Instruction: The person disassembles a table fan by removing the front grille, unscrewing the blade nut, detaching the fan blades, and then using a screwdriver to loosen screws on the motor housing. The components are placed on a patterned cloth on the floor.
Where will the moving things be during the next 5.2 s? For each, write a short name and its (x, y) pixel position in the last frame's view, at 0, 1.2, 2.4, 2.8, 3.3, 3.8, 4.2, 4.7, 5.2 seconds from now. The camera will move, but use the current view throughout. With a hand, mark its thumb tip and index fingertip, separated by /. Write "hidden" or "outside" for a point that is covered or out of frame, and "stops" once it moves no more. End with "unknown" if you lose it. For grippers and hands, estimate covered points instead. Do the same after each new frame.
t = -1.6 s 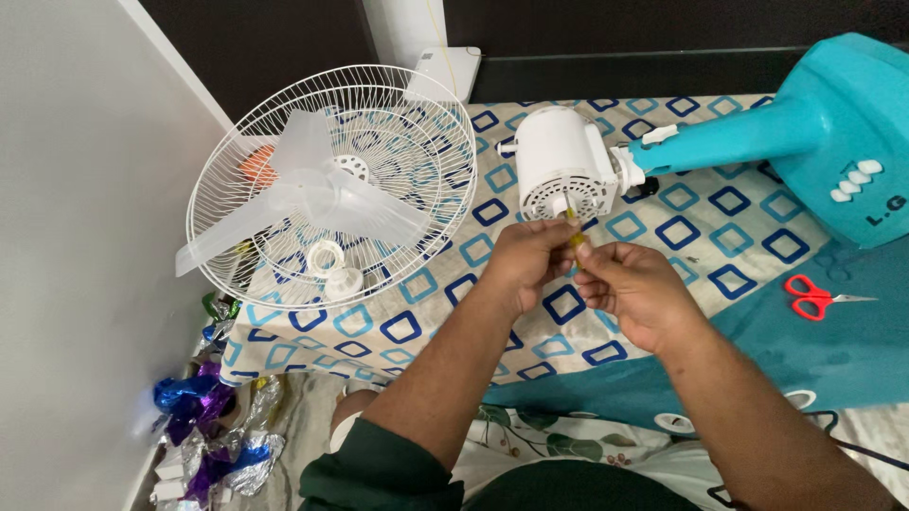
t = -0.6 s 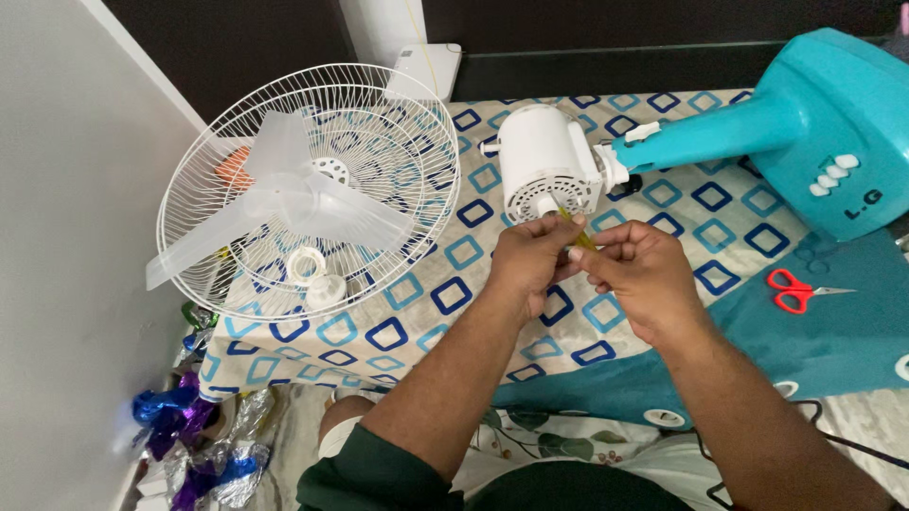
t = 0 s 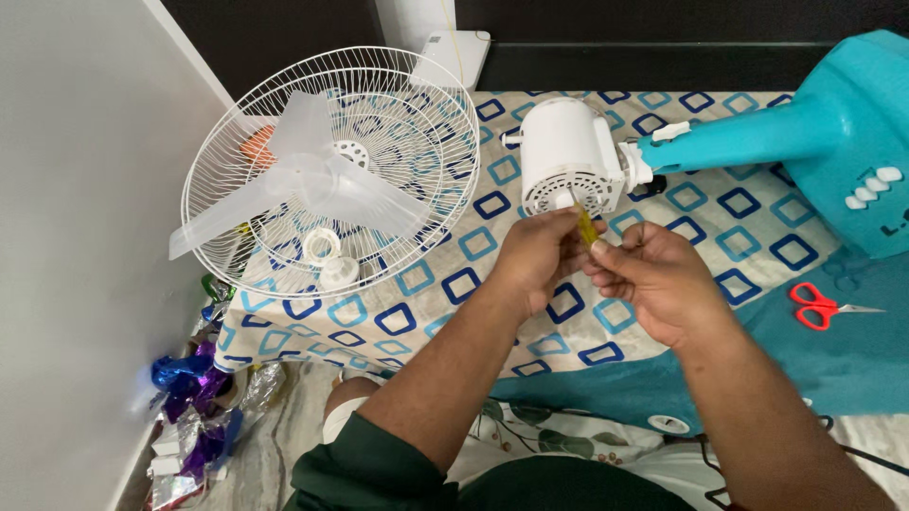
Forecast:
yellow-handled screwdriver: (587, 230) (593, 234) (603, 234) (604, 234) (608, 236) (621, 213) (618, 215) (618, 178) (613, 147)
left hand: (577, 216)/(593, 220) (587, 221)/(597, 222) (585, 218)/(606, 220) (587, 213)/(605, 215) (602, 213)/(605, 226) (590, 225)/(590, 246) (594, 227)/(597, 244) (596, 232)/(597, 249) (596, 233)/(595, 253)
right hand: (603, 245)/(619, 252) (597, 254)/(621, 240) (599, 253)/(612, 246) (591, 248)/(625, 224) (603, 254)/(618, 227) (633, 235)/(630, 206) (614, 223)/(632, 213) (595, 168)/(626, 166) (596, 137)/(622, 122)

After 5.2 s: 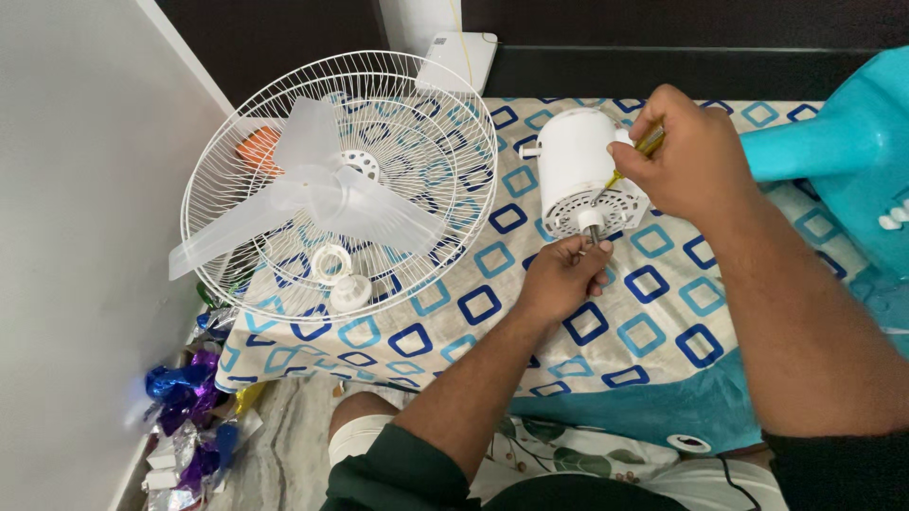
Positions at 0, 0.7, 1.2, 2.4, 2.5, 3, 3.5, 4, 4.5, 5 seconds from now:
yellow-handled screwdriver: (632, 159) (635, 166) (644, 192) (629, 187) (636, 204) (619, 264) (604, 262) (609, 251) stops
left hand: (610, 246)/(608, 266) (606, 242)/(604, 262) (607, 243)/(605, 263) (605, 243)/(605, 262) (604, 243)/(604, 260) (602, 233)/(586, 240) (606, 219)/(600, 229) (617, 225)/(601, 252) (602, 218)/(611, 239) (603, 228)/(616, 227)
right hand: (615, 148)/(643, 134) (619, 155)/(644, 145) (627, 181)/(654, 183) (617, 180)/(635, 178) (638, 194)/(647, 196) (627, 276)/(616, 281) (611, 265)/(597, 272) (605, 267)/(610, 264) (634, 268)/(616, 270) (615, 270)/(625, 260)

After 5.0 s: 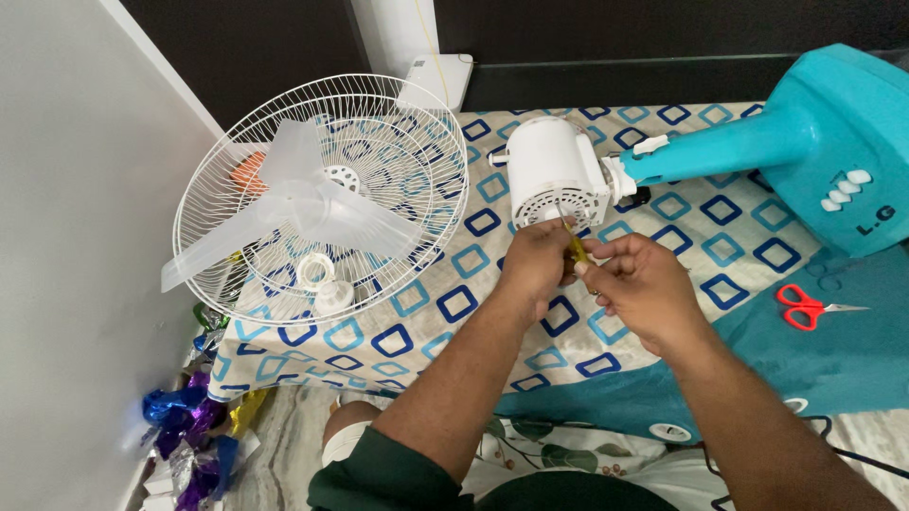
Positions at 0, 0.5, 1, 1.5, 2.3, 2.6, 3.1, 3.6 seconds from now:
yellow-handled screwdriver: (577, 247) (583, 251) (583, 254) (599, 229) (594, 217) (596, 198) (611, 212) (552, 283)
left hand: (569, 229)/(581, 226) (575, 226)/(587, 239) (570, 228)/(574, 245) (575, 234)/(574, 260) (579, 240)/(579, 256) (578, 240)/(578, 258) (561, 240)/(573, 259) (523, 245)/(544, 246)
right hand: (581, 267)/(592, 258) (598, 248)/(598, 251) (590, 263)/(585, 248) (605, 239)/(605, 220) (604, 232)/(604, 210) (618, 202)/(607, 188) (618, 222)/(623, 218) (554, 300)/(544, 294)

